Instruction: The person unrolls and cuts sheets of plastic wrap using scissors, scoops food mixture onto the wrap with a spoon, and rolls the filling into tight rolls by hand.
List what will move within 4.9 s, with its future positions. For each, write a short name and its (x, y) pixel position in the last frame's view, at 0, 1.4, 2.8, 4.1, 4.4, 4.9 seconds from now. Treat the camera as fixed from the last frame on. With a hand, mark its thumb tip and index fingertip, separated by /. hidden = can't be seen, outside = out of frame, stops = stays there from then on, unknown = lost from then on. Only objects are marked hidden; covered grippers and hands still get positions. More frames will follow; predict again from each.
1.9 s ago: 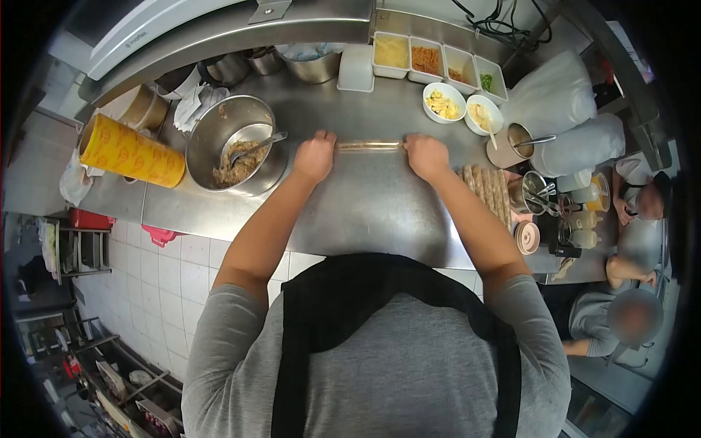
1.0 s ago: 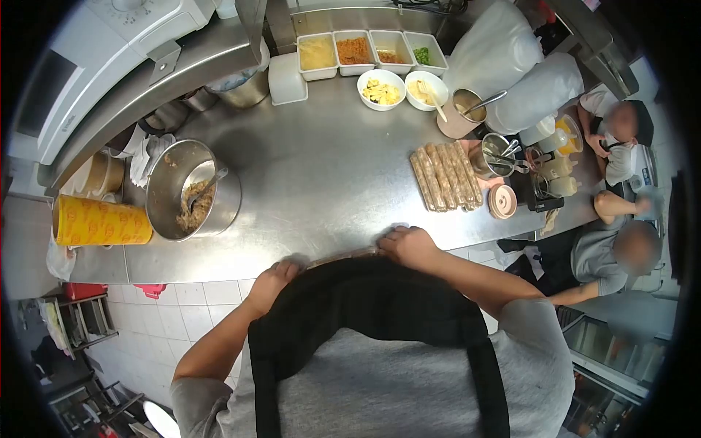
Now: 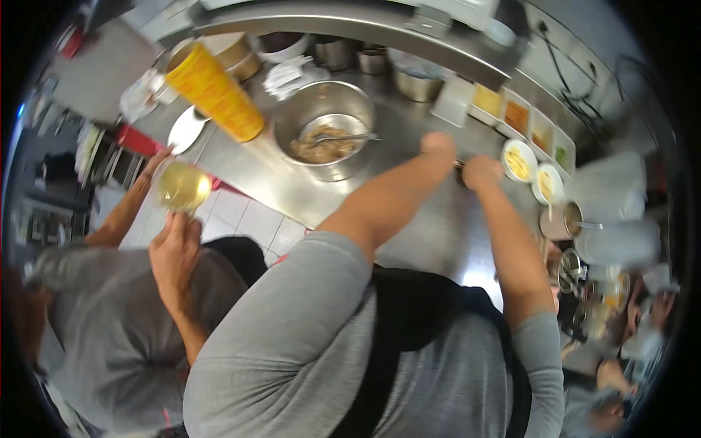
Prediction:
plastic-wrapped filling roll: (459, 164) (446, 160) (510, 260) (510, 260) (510, 260) hidden
left hand: (443, 152)/(441, 151) (443, 160)/(452, 154) (535, 239)/(556, 216) (526, 237)/(532, 221) (534, 242)/(537, 233) (536, 237)/(536, 222)
right hand: (471, 168)/(474, 170) (471, 178)/(470, 170) (539, 311)/(554, 301) (460, 286)/(463, 277) (473, 284)/(479, 272) (469, 281)/(475, 268)

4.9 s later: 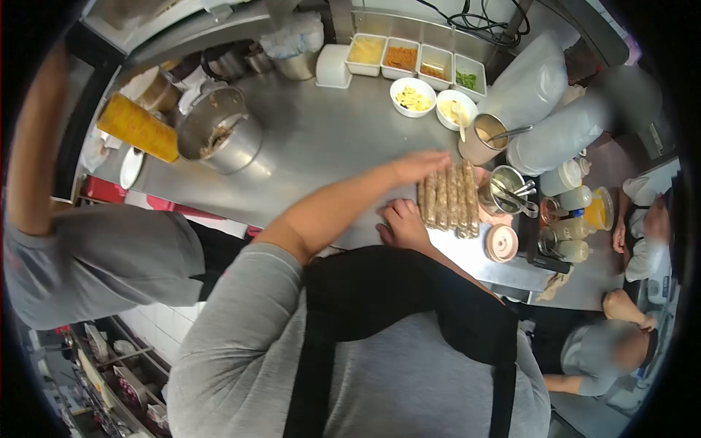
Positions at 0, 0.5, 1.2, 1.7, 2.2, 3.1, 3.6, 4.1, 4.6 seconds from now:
left hand: (446, 160)/(448, 149) (449, 168)/(449, 150) (444, 190)/(444, 150) (368, 174)/(347, 131) (298, 192)/(286, 168) (291, 193)/(283, 169) (293, 192)/(280, 169) (293, 193)/(280, 171) (73, 316)/(35, 328)
right hand: (381, 228)/(380, 211) (380, 230)/(375, 213) (370, 242)/(361, 227) (348, 236)/(337, 222) (348, 237)/(340, 221) stops

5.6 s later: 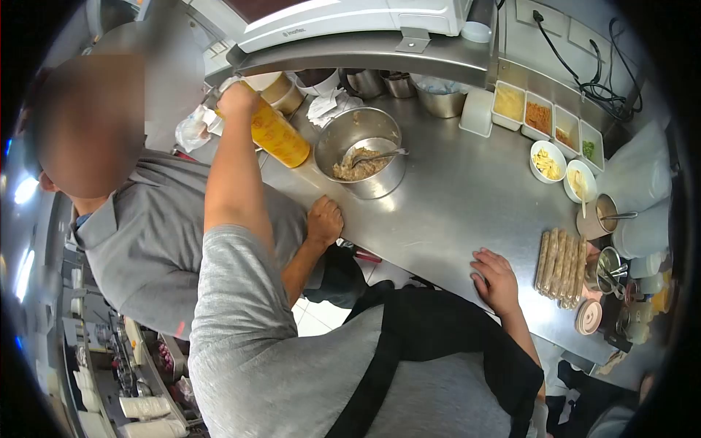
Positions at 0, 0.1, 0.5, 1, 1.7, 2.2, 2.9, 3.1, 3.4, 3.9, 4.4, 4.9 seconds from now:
yellow roll of plastic wrap: (272, 129) (272, 129) (261, 152) (359, 221) (437, 268) (443, 281) (439, 292) (437, 295) (438, 295) (454, 268) stops
clear plastic wrap sheet: hidden hidden hidden hidden hidden hidden (449, 269) (453, 263) (469, 226) (474, 207) stops
left hand: (261, 91)/(239, 91) (262, 91)/(242, 91) (242, 109)/(220, 119) (229, 243)/(236, 257) (379, 237)/(379, 245) (445, 242)/(446, 231) (395, 248)/(395, 243) (401, 226)/(399, 222) (435, 166)/(435, 162) (438, 165)/(439, 160) (434, 160)/(436, 154) (453, 206)/(462, 172)
right hand: (475, 277)/(476, 266) (475, 275)/(476, 265) (477, 276)/(477, 266) (503, 264)/(473, 256) (476, 287)/(489, 275) (465, 252)/(470, 247) (500, 298)/(507, 297) (518, 285)/(525, 284) (538, 201)/(545, 200) (516, 183)/(520, 183) (516, 179)/(510, 172) (485, 210)/(490, 177)

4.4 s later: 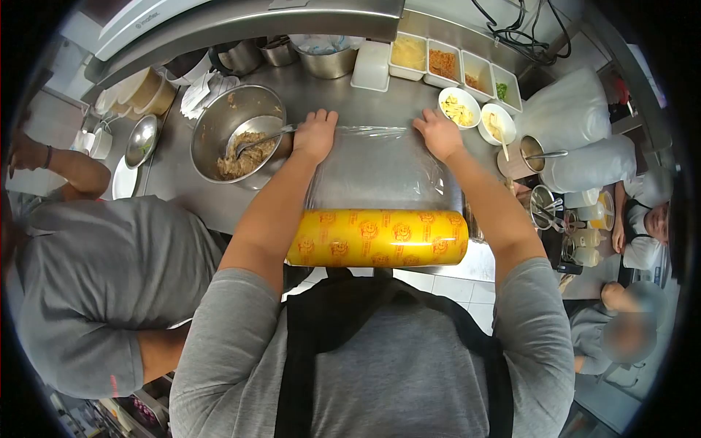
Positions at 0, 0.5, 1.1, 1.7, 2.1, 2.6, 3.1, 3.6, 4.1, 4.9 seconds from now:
yellow roll of plastic wrap: (377, 238) (377, 238) (376, 246) (369, 290) (368, 288) (325, 293) (325, 299) (364, 294) (368, 297) (368, 298)
clear plastic wrap sheet: (376, 166) (377, 170) (380, 183) stops
red-handled scissors: hidden hidden hidden hidden (180, 199) (192, 153) (208, 197) (299, 236) (480, 319) (444, 312)
left hand: (327, 127)/(329, 121) (359, 173)/(362, 135) (302, 252)/(291, 240) (309, 286)/(307, 275) (312, 287)/(309, 273) (313, 297)/(311, 279) (316, 293)/(315, 282) (317, 296)/(315, 285) (312, 301)/(310, 289) (312, 301)/(312, 289)
right hand: (425, 131)/(417, 124) (396, 171)/(396, 135) (457, 256)/(450, 246) (427, 322)/(425, 310) (358, 297)/(347, 285) (199, 180)/(198, 168) (223, 204)/(226, 195) (323, 225)/(326, 217) (489, 307)/(491, 301) (453, 300)/(459, 292)

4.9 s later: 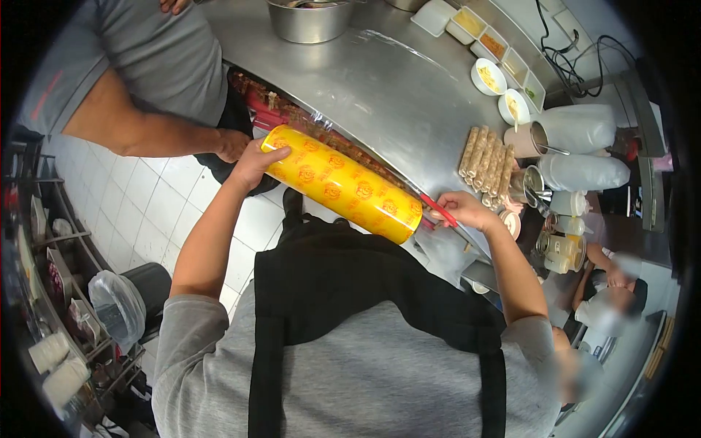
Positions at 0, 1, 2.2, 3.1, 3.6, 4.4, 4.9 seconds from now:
yellow roll of plastic wrap: (342, 184) (308, 196) (535, 87) (521, 85) (534, 96) (535, 90) (535, 90)
red-handled scissors: (429, 204) (331, 135) (475, 271) (481, 257) (478, 217) (473, 212) (473, 212)
left hand: (288, 149)/(292, 143) (308, 191)/(293, 173) (580, 104)/(584, 82) (579, 97)/(579, 75) (567, 93)/(586, 87) (530, 83)/(551, 48) (253, 52)/(236, 36)
right hand: (432, 215)/(438, 216) (325, 143)/(347, 149) (469, 289)/(470, 290) (480, 278)/(487, 273) (484, 238)/(486, 229) (462, 162)/(475, 141) (430, 102)/(440, 79)

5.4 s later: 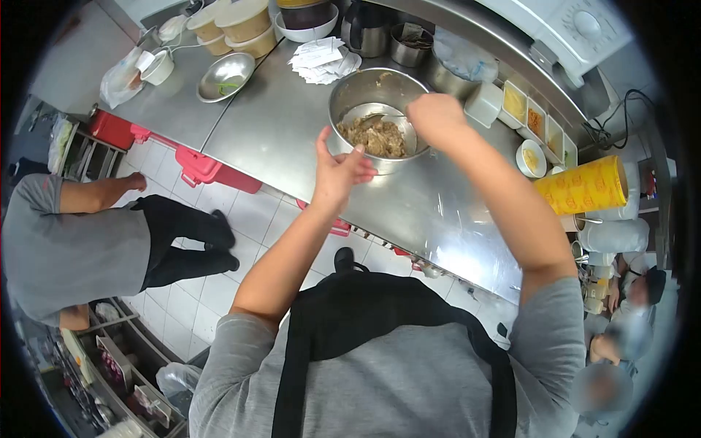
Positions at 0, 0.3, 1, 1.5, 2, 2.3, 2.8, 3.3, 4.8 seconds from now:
metal spoon: (389, 115) (391, 116) (399, 149) (450, 133) (499, 241) (502, 240) (500, 238) (477, 239) (501, 240)
portion of brown filling: hidden hidden hidden (424, 119) (483, 233) (475, 233) stops
left hand: (362, 146)/(330, 133) (361, 144)/(333, 129) (363, 145)/(335, 128) (375, 173)/(356, 162) (427, 230)/(430, 215) (429, 227)/(431, 214) stops
right hand: (421, 119)/(422, 121) (415, 126)/(412, 123) (423, 145)/(414, 142) (476, 143)/(463, 138) (511, 268)/(508, 250) (514, 270)/(511, 256) (515, 269)/(511, 254) (495, 263)/(488, 250) (515, 266)/(511, 254)

